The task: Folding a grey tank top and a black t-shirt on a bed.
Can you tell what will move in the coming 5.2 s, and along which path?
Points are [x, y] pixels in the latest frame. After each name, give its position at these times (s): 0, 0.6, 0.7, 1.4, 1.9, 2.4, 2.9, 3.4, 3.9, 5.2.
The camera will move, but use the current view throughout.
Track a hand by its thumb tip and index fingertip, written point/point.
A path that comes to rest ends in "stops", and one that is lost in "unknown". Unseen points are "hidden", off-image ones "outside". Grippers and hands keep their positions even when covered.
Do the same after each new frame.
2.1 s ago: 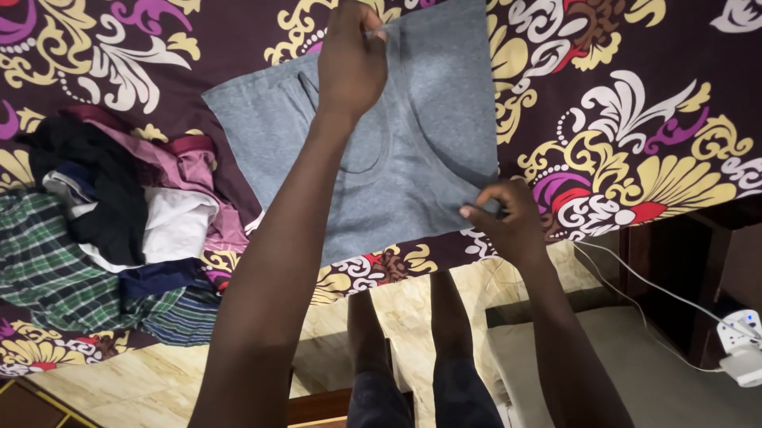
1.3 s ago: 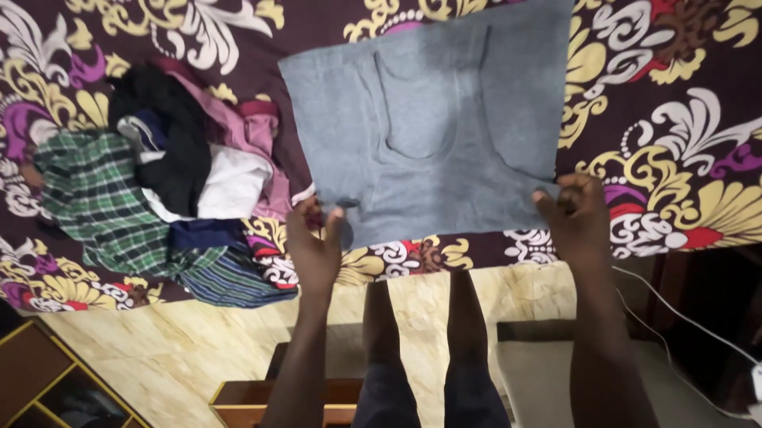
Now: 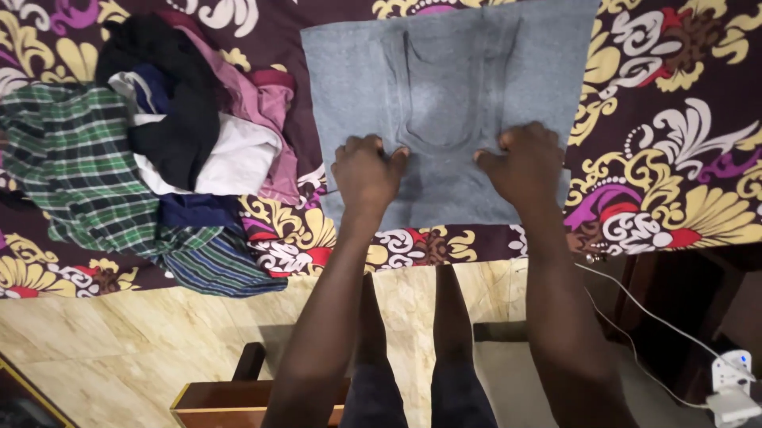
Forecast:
grey tank top: [443, 119] [437, 126] [436, 128] [436, 134] [436, 134] [445, 190] [448, 194] [451, 183] [449, 173] [451, 168]
left hand: [403, 151]/[379, 146] [378, 46]/[368, 24] [372, 34]/[369, 28] [374, 14]/outside [326, 251]/[336, 261] [322, 276]/[322, 274] [318, 263]/[315, 261] [348, 213]/[332, 209] [323, 189]/[313, 191] [316, 84]/[311, 106]
right hand: [479, 156]/[506, 146] [515, 36]/[527, 18] [499, 23]/[518, 3] [534, 10]/outside [537, 247]/[527, 251] [556, 273]/[566, 273] [602, 264]/[594, 260] [546, 198]/[564, 206] [592, 172]/[591, 173] [599, 68]/[592, 87]

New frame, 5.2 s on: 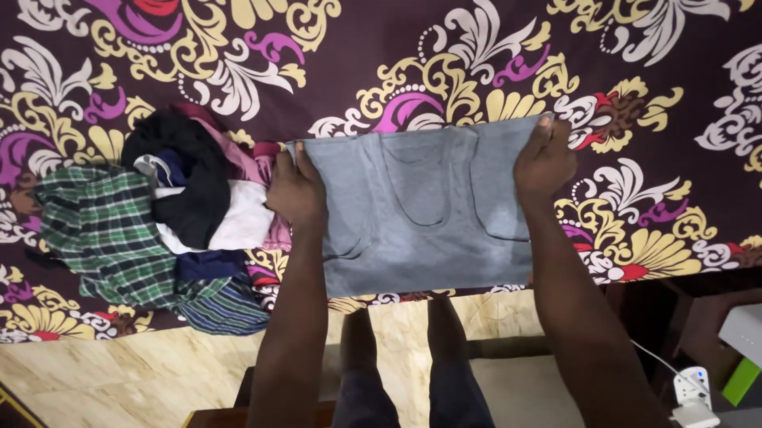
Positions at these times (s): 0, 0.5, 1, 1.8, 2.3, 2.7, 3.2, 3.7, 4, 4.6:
grey tank top: [425, 208] [423, 212] [416, 212] [419, 224] [417, 227] [410, 178] [408, 175] [410, 169] [407, 169] [409, 235]
left hand: [298, 143]/[294, 161] [301, 154]/[294, 169] [320, 254]/[294, 250] [334, 302]/[322, 306] [316, 305]/[314, 294] [284, 175]/[285, 172] [282, 159]/[280, 157] [301, 159]/[274, 154] [306, 156]/[301, 160] [300, 290]/[297, 278]
right hand: [544, 119]/[542, 133] [540, 126]/[542, 141] [575, 218]/[580, 228] [518, 291]/[531, 290] [528, 292]/[532, 276] [529, 132]/[528, 133] [512, 128]/[515, 131] [505, 124]/[521, 118] [506, 127]/[510, 122] [526, 258]/[529, 250]

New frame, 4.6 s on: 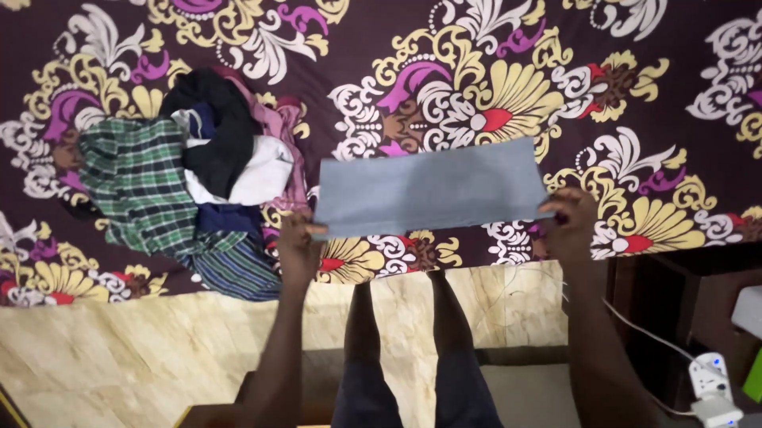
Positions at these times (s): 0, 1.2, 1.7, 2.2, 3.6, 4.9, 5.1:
grey tank top: [431, 189] [434, 187] [439, 188] [434, 187] [478, 177] [483, 174] [483, 181]
left hand: [323, 242]/[322, 226] [336, 153]/[322, 164] [342, 168]/[338, 171] [330, 161]/[322, 167] [533, 177]/[512, 149] [508, 173]/[507, 145] [503, 178]/[502, 152]
right hand: [543, 218]/[547, 207] [535, 129]/[543, 143] [534, 149]/[537, 153] [540, 139]/[550, 147] [522, 169]/[520, 159] [522, 163]/[529, 144] [518, 165]/[525, 147]

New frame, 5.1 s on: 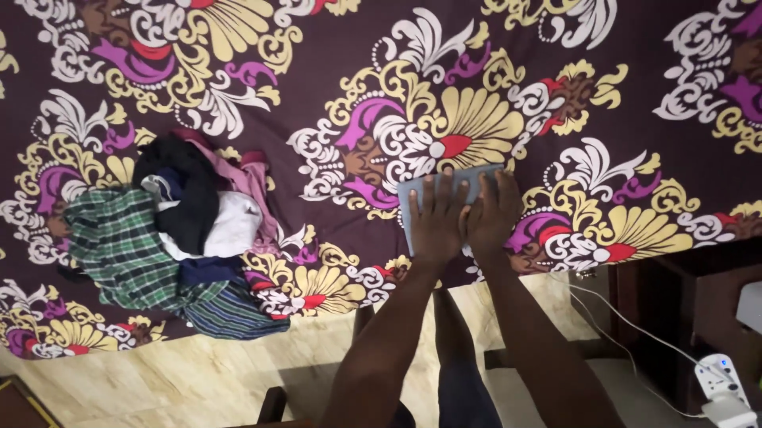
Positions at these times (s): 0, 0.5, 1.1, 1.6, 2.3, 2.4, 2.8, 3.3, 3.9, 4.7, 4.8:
grey tank top: [452, 209] [466, 208] [460, 233] stops
black t-shirt: [186, 193] [186, 193] [186, 193] [186, 193] [149, 318] [157, 331] outside hidden hidden outside outside
green plaid shorts: [121, 247] [121, 247] [121, 247] [102, 275] [144, 296] stops
blue striped shorts: [232, 311] [232, 311] [232, 311] [180, 303] [192, 338] stops
left hand: [467, 208]/[463, 182] [396, 264]/[382, 243] [222, 306]/[179, 315] [114, 324]/[123, 308] [217, 318]/[222, 292] [234, 290]/[225, 266] outside outside unknown
right hand: [479, 195]/[485, 176] [482, 190]/[487, 178] [335, 270]/[340, 261] [270, 211]/[278, 204] [182, 330]/[187, 289] [201, 377]/[215, 351] unknown

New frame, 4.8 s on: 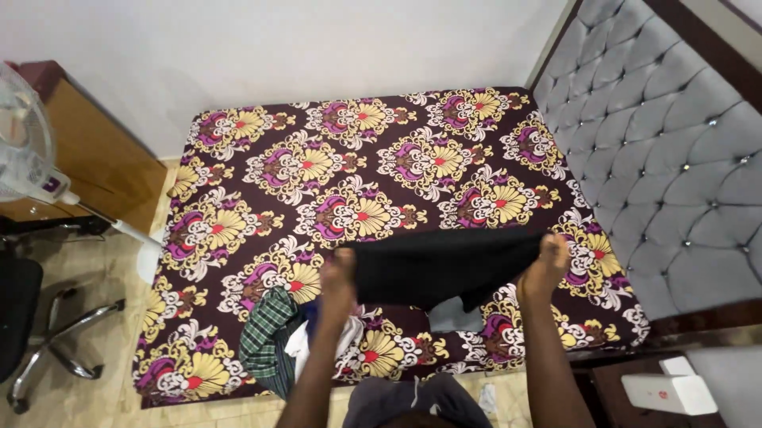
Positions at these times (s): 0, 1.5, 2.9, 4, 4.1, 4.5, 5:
black t-shirt: [441, 269] [435, 295] [423, 304] [471, 333] [482, 332] [479, 337] [436, 218]
left hand: [353, 264]/[362, 267] [349, 307]/[354, 291] [314, 347]/[329, 361] [398, 330]/[402, 332] [407, 333]/[414, 330] [394, 334]/[402, 340] [372, 204]/[374, 212]
right hand: [538, 236]/[537, 243] [480, 305]/[467, 288] [548, 277]/[527, 263] [547, 324]/[544, 329] [557, 317]/[547, 316] [559, 324]/[557, 331] [500, 200]/[499, 205]

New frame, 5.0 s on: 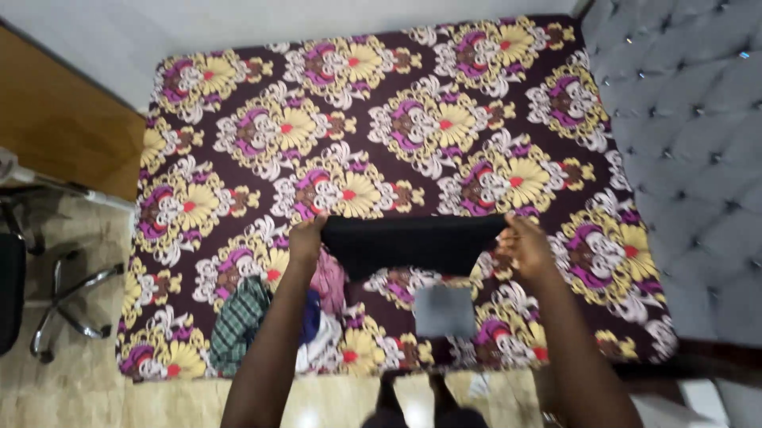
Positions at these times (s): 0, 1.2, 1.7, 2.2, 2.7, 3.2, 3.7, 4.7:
black t-shirt: [411, 244] [409, 237] [406, 229] [403, 225] [405, 224] [408, 222] [410, 224] [403, 223]
left hand: [325, 216]/[328, 225] [346, 286]/[344, 295] [349, 192]/[339, 199] [342, 195]/[333, 197] [391, 194]/[383, 192] [375, 201]/[366, 195] [415, 239]/[412, 229] [423, 209]/[425, 207]
right hand: [510, 219]/[508, 225] [479, 283]/[483, 283] [451, 187]/[463, 193] [456, 190]/[463, 186] [422, 192]/[422, 188] [443, 193]/[447, 195] [437, 251]/[445, 248] [447, 260]/[454, 255]

